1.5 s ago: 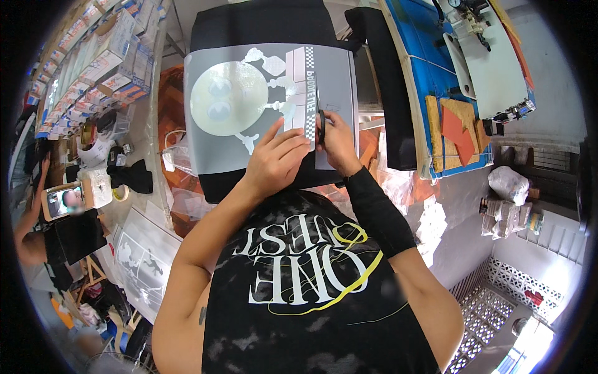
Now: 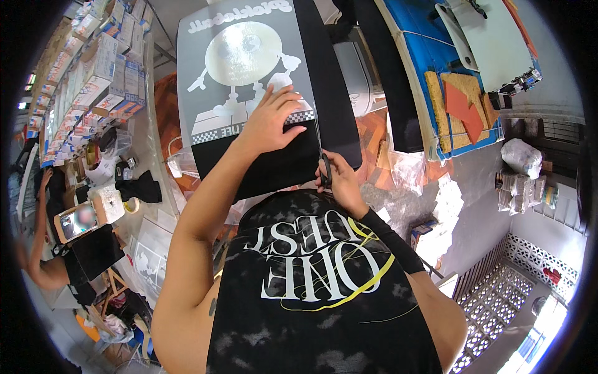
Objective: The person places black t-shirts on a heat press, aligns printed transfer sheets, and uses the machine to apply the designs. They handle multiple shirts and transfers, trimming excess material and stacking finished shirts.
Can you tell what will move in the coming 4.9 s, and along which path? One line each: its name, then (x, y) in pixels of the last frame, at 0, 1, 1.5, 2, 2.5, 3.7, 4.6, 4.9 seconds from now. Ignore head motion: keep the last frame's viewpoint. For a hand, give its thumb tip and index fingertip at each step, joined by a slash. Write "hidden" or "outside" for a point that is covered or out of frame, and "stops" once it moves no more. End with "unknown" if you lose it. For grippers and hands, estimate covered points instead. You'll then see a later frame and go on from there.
black-handled scissors: (323, 159) (321, 112) (319, 77) (316, 67) (353, 143) (314, 125) (316, 56) (340, 147)
Pickleball transfer sheet: (246, 65) (248, 78) (248, 89) (245, 100) (240, 82) (250, 93) (234, 118) (230, 72)
thin clear film strip: hidden hidden (312, 138) (312, 138) (295, 131) (287, 178) (287, 178) hidden
wide clear film offcut: hidden hidden hidden hidden hidden (326, 81) (334, 90) (362, 92)
left hand: (299, 128)/(300, 107) (306, 133)/(314, 124) (306, 154)/(312, 148) (294, 190)/(303, 179) (239, 111)/(217, 91) (297, 128)/(304, 120) (280, 146)/(261, 130) (243, 103)/(227, 90)
right hand: (320, 164)/(318, 154) (322, 115)/(314, 111) (315, 76)/(310, 78) (310, 63)/(309, 65) (347, 146)/(345, 134) (310, 125)/(308, 126) (312, 62)/(314, 60) (348, 158)/(339, 151)

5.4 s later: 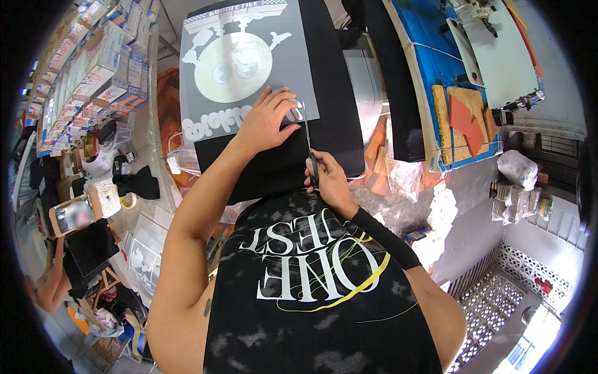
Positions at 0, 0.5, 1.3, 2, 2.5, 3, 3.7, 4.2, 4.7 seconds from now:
black-handled scissors: (311, 157) (311, 142) (307, 82) (350, 80) (544, 64) hidden hidden hidden hidden
Pickleball transfer sheet: (243, 69) (243, 72) (232, 97) (207, 118) (261, 88) (256, 81) (257, 68) stops
left hand: (294, 126)/(295, 106) (295, 121)/(299, 116) (293, 150)/(296, 145) (176, 151)/(186, 143) (293, 16)/(301, 7) (251, 137)/(239, 111) (226, 141)/(217, 126) stops
right hand: (306, 161)/(306, 152) (306, 144)/(305, 142) (305, 81)/(300, 85) (351, 86)/(354, 74) (548, 76)/(549, 67) (471, 50)/(474, 40) (321, 122)/(325, 106) stops

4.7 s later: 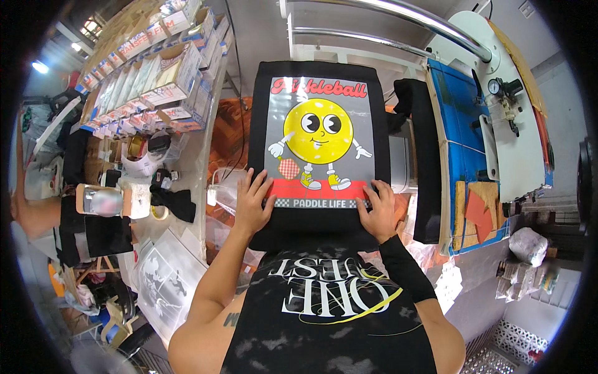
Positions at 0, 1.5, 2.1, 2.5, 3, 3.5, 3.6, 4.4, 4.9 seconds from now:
black t-shirt for Pickleball design: (320, 154) (315, 156) (313, 165) (321, 167) stops
blue and white heat press head: (481, 154) (481, 154) (481, 154) (481, 154) (481, 154) (484, 157) (481, 155) (395, 165) (340, 160)
left hand: (272, 197)/(269, 180) (202, 108)/(215, 105) (224, 191)/(230, 189) (203, 199)/(207, 197) (250, 212)/(248, 200) (274, 212)/(273, 199) (275, 211)/(274, 200) (250, 188)/(247, 185) (249, 253)/(251, 251)
right hand: (361, 199)/(367, 188) (426, 117)/(421, 114) (408, 203)/(399, 198) (420, 209)/(418, 206) (437, 213)/(438, 211) (501, 185)/(507, 197) (498, 185)/(505, 198) (388, 206)/(460, 186) (313, 213)/(374, 176)

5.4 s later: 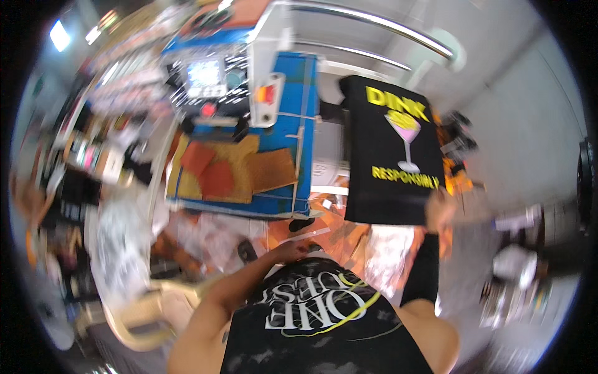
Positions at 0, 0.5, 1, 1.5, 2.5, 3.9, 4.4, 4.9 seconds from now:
black Dink Responsibly t-shirt: (397, 150) (413, 180) outside outside outside outside hidden hidden
left hand: (308, 256)/(306, 253) (344, 185)/(351, 183) outside outside outside (296, 316)/(292, 314) (239, 288)/(238, 286) (214, 237)/(215, 237)
right hand: (431, 190)/(438, 189) (471, 166)/(461, 163) outside outside (345, 237)/(346, 233) (239, 242)/(228, 234) (201, 147)/(213, 127) (197, 135)/(212, 128)

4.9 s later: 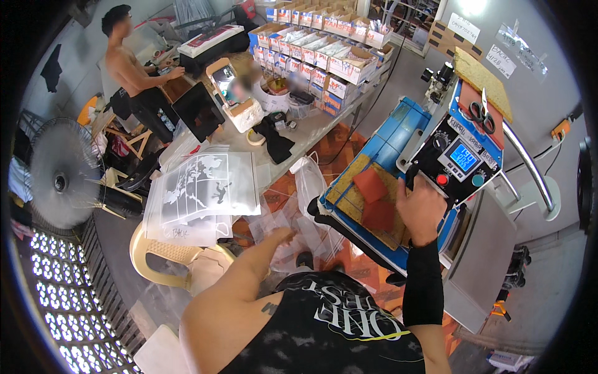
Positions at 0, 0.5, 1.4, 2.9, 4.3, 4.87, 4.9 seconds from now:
black t-shirt for Pickleball design: (344, 232) (344, 232) (344, 232) (394, 193) outside (190, 372) (190, 372)
blue and white heat press head: (425, 173) (425, 173) (425, 173) (512, 248) hidden (515, 233) (515, 233)
left hand: (296, 239)/(295, 238) (289, 269)/(287, 265) (293, 285)/(287, 288) (299, 180)/(307, 183) outside (218, 285)/(207, 279) (222, 263)/(210, 253)
right hand: (403, 178)/(416, 182) (403, 181)/(414, 186) (396, 189)/(409, 180) (505, 279)/(512, 289) (219, 340)/(207, 337) (325, 270)/(326, 264) (321, 273)/(322, 266)

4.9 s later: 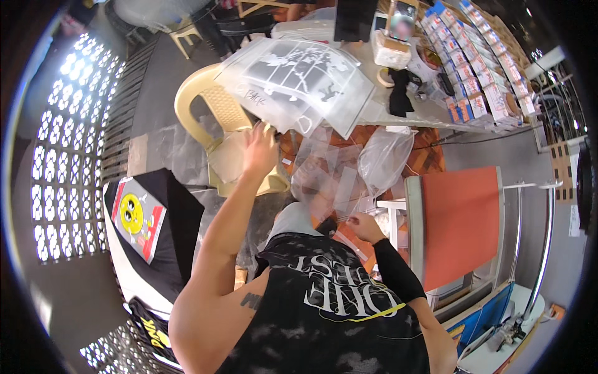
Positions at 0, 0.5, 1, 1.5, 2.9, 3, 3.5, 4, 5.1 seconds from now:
plain black t-shirt with white tag: hidden (302, 73) (316, 76) (374, 230) (429, 237) (433, 242) (501, 229) (442, 222) (458, 226)
translucent sheets with white print: (299, 75) (333, 56) (330, 47) (323, 75) stops
left hand: (274, 147)/(271, 129) (300, 46)/(300, 46) (298, 62)/(300, 60) (386, 202)/(386, 206) (421, 185)/(424, 171) (412, 182)/(415, 167) (488, 111)/(481, 105) (423, 155)/(405, 175) (418, 143)/(410, 139)
right hand: (347, 223)/(350, 218) (339, 103)/(338, 111) (338, 76)/(336, 79) (366, 257)/(369, 243) (395, 310)/(404, 311) (403, 324)/(412, 326) (480, 332)/(474, 339) (438, 285)/(430, 279) (439, 350)/(438, 365)

